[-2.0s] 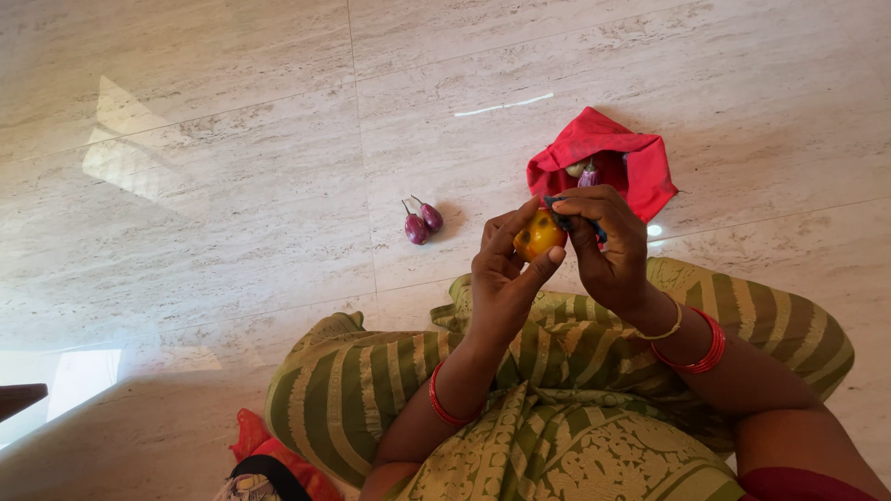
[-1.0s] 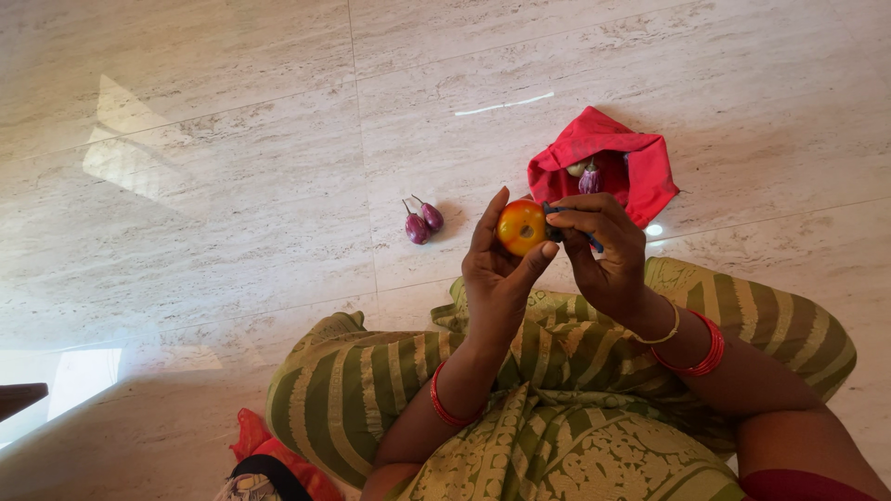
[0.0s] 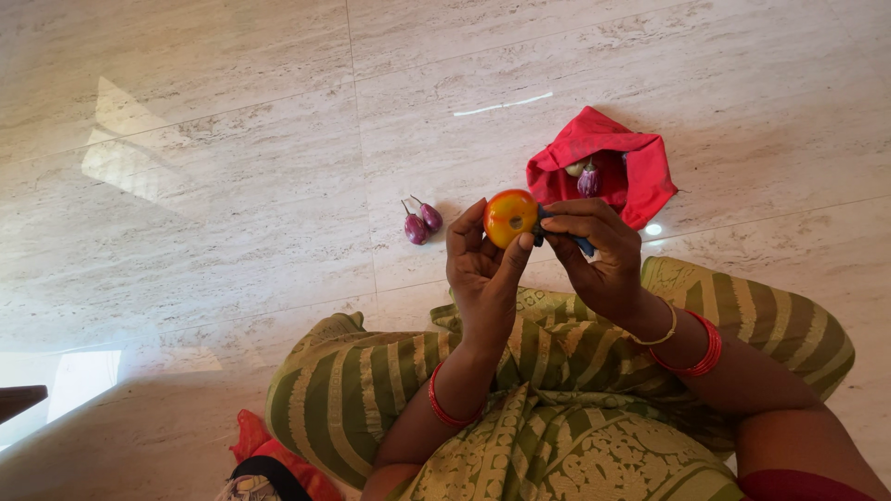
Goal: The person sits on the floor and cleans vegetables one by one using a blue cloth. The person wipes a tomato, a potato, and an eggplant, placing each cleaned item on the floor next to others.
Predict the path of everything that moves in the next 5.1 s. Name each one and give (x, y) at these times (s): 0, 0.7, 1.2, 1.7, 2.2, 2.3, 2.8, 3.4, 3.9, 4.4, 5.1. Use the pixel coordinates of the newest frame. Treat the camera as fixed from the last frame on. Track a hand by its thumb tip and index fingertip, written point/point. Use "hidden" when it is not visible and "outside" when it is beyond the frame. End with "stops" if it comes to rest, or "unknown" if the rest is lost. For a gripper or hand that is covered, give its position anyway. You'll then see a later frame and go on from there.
red-orange tomato: (511, 218) (539, 234) (527, 224) (523, 222) (535, 232) (541, 233) (524, 220) (525, 219) (518, 221) (531, 217) (441, 224)
blue cloth: (555, 228) (577, 219) (566, 222) (566, 226) (573, 222) (576, 220) (569, 226) (571, 217) (559, 223) (567, 218) (496, 203)
left hand: (525, 240)/(489, 204) (555, 249)/(523, 194) (527, 239)/(486, 196) (518, 236)/(497, 198) (557, 254)/(505, 190) (560, 257)/(504, 190) (536, 245)/(499, 198) (527, 240)/(496, 191) (538, 241)/(501, 192) (548, 244)/(500, 190) (464, 225)/(451, 192)
right hand: (549, 234)/(550, 223) (572, 215)/(569, 205) (561, 223)/(557, 211) (559, 226)/(558, 216) (569, 219)/(565, 209) (573, 216)/(566, 207) (556, 235)/(557, 205) (561, 219)/(555, 201) (554, 227)/(550, 210) (541, 245)/(548, 188) (476, 251)/(464, 177)

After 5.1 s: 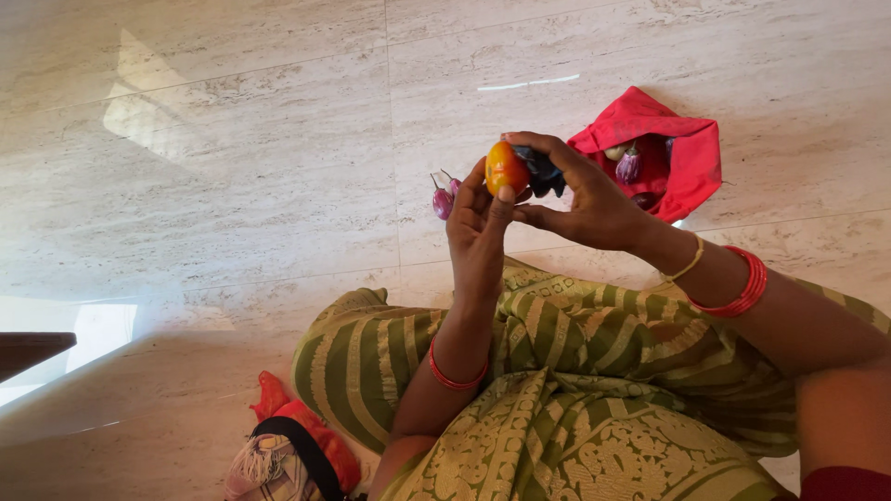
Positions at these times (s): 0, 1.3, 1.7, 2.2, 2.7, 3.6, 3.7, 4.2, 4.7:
blue cloth: (540, 170) (506, 163) (593, 143) (608, 141) (601, 147) (584, 148) (576, 144) (552, 146) (569, 155)
brown potato: (615, 152) (615, 152) (615, 152) (615, 152) (597, 154) (568, 160) (556, 138) (524, 166) (523, 172)
left hand: (504, 192)/(492, 158) (455, 161)/(449, 137) (460, 164)/(456, 140) (464, 161)/(462, 139) (465, 162)/(465, 140) (476, 161)/(479, 141) (480, 160)/(481, 139) (489, 156)/(516, 139) (552, 180)/(522, 140)
right hand: (515, 219)/(509, 140) (514, 170)/(509, 148) (592, 146)/(594, 129) (607, 149)/(613, 129) (594, 150)/(612, 124) (555, 160)/(582, 152) (546, 136)/(560, 131) (541, 209)/(519, 134) (567, 173)/(563, 115)

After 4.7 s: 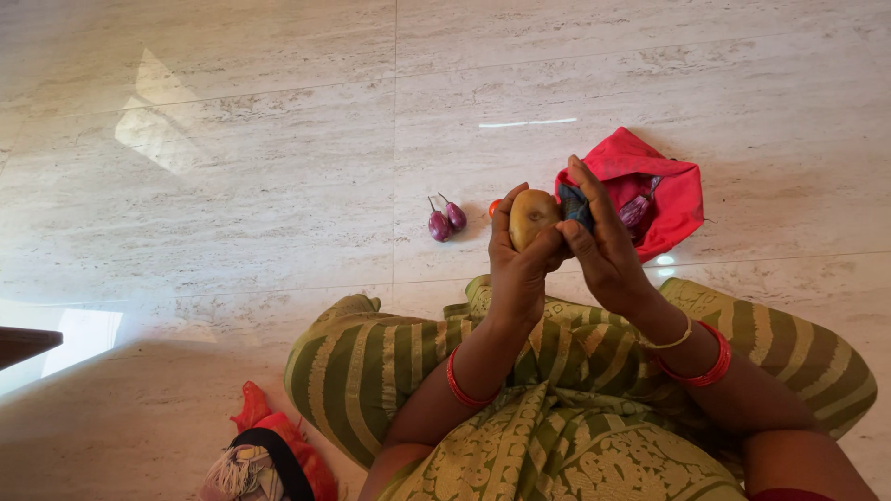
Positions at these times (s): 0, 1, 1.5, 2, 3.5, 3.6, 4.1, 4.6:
blue cloth: (574, 207) (567, 228) (566, 232) (566, 233) (565, 249) (569, 249) (590, 242) (546, 267)
brown potato: (533, 220) (556, 217) (556, 217) (556, 217) (557, 206) (567, 204) (603, 202) (531, 215)
left hand: (557, 228)/(529, 189) (528, 216)/(533, 191) (527, 218)/(534, 193) (524, 218)/(531, 194) (524, 218)/(518, 191) (533, 219)/(529, 192) (574, 243)/(558, 209) (458, 222)/(472, 206)
right hand: (572, 222)/(569, 172) (573, 241)/(558, 212) (571, 242)/(556, 212) (569, 245)/(552, 218) (568, 254)/(548, 230) (569, 250)/(553, 226) (580, 242)/(576, 223) (547, 274)/(537, 256)

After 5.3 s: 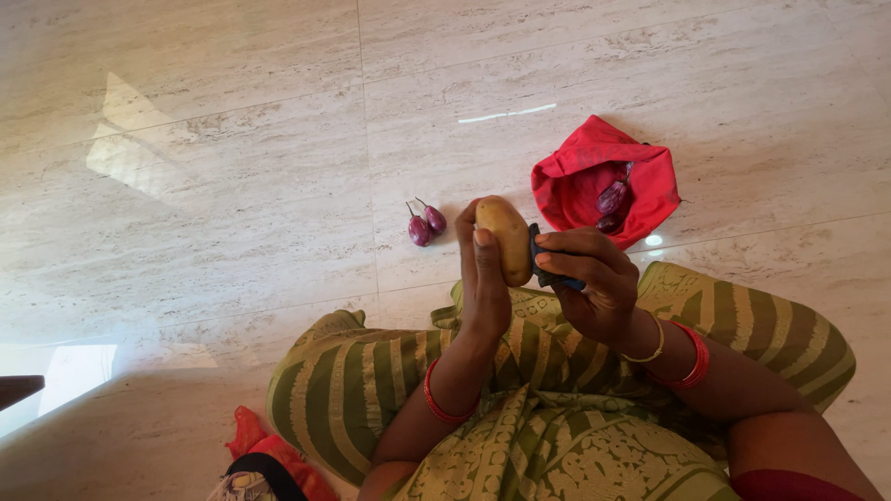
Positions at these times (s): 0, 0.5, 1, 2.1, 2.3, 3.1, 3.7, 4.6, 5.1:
blue cloth: (548, 264) (549, 270) (550, 270) (547, 268) (545, 269) (532, 257) (543, 253) (554, 247) (564, 239)
brown potato: (504, 239) (515, 241) (517, 241) (512, 238) (508, 238) (485, 223) (514, 221) (528, 223) (541, 231)
left hand: (473, 233)/(489, 204) (499, 239)/(514, 207) (499, 238)/(519, 209) (501, 237)/(511, 209) (500, 239)/(504, 208) (467, 232)/(465, 185) (504, 233)/(504, 192) (527, 237)/(517, 190) (546, 242)/(533, 194)
right hand: (538, 269)/(543, 257) (547, 269)/(543, 262) (542, 270)/(543, 263) (538, 271)/(540, 263) (540, 271)/(538, 264) (529, 266)/(520, 256) (535, 256)/(529, 247) (546, 248)/(540, 239) (546, 247)/(550, 235)

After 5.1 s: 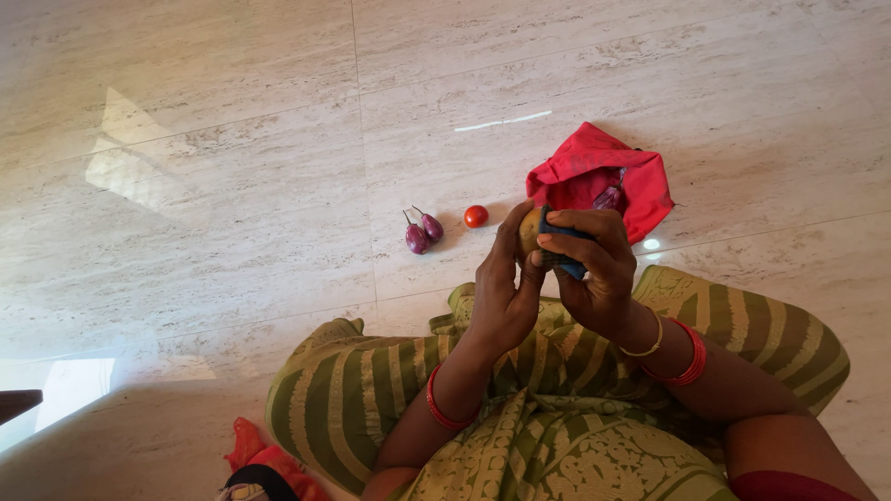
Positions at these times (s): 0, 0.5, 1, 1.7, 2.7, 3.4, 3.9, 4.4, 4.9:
blue cloth: (558, 244) (559, 244) (559, 243) (558, 243) (519, 257) (526, 252) (548, 240) (526, 257) (538, 250)
brown potato: (536, 237) (537, 236) (537, 236) (536, 235) (470, 226) (479, 225) (516, 235) (476, 236) (490, 236)
left hand: (541, 247)/(528, 200) (542, 247)/(528, 201) (541, 248)/(528, 202) (541, 246)/(528, 200) (431, 229)/(461, 201) (449, 227)/(463, 199) (506, 237)/(509, 203) (445, 236)/(455, 208) (468, 231)/(473, 205)
right hand: (541, 252)/(545, 240) (544, 252)/(545, 238) (543, 252)/(546, 238) (544, 249)/(545, 236) (522, 266)/(505, 253) (526, 262)/(513, 245) (542, 246)/(534, 229) (530, 265)/(516, 245) (537, 255)/(529, 235)

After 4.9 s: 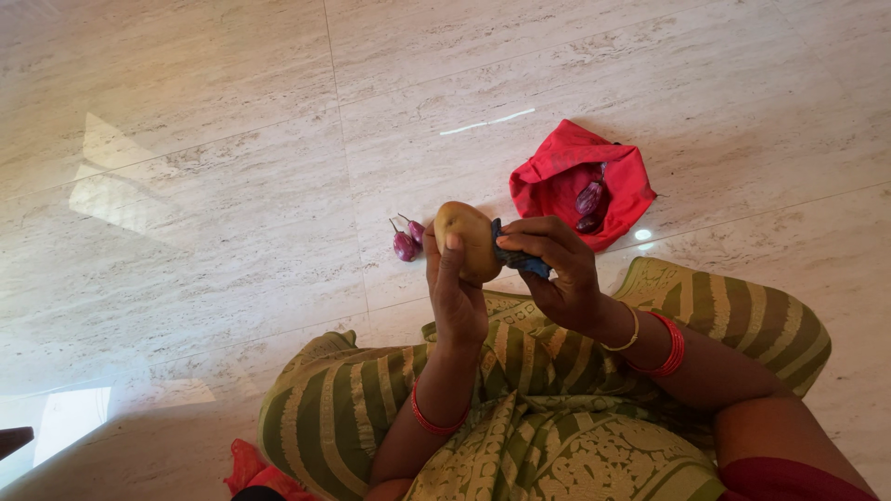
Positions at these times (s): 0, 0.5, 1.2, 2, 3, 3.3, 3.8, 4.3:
blue cloth: (515, 253) (518, 246) (484, 296) (505, 272) (495, 284) (495, 284) (496, 284) (506, 280)
brown potato: (468, 242) (484, 260) (435, 250) (480, 241) (468, 233) (468, 234) (470, 233) (485, 232)
left hand: (444, 238)/(450, 211) (461, 247)/(479, 223) (399, 242)/(432, 221) (437, 238)/(470, 216) (446, 235)/(461, 213) (446, 235)/(461, 213) (448, 235)/(463, 212) (471, 237)/(478, 212)
right hand: (515, 259)/(504, 239) (518, 252)/(509, 230) (488, 304)/(466, 290) (504, 280)/(492, 263) (498, 289)/(481, 269) unknown

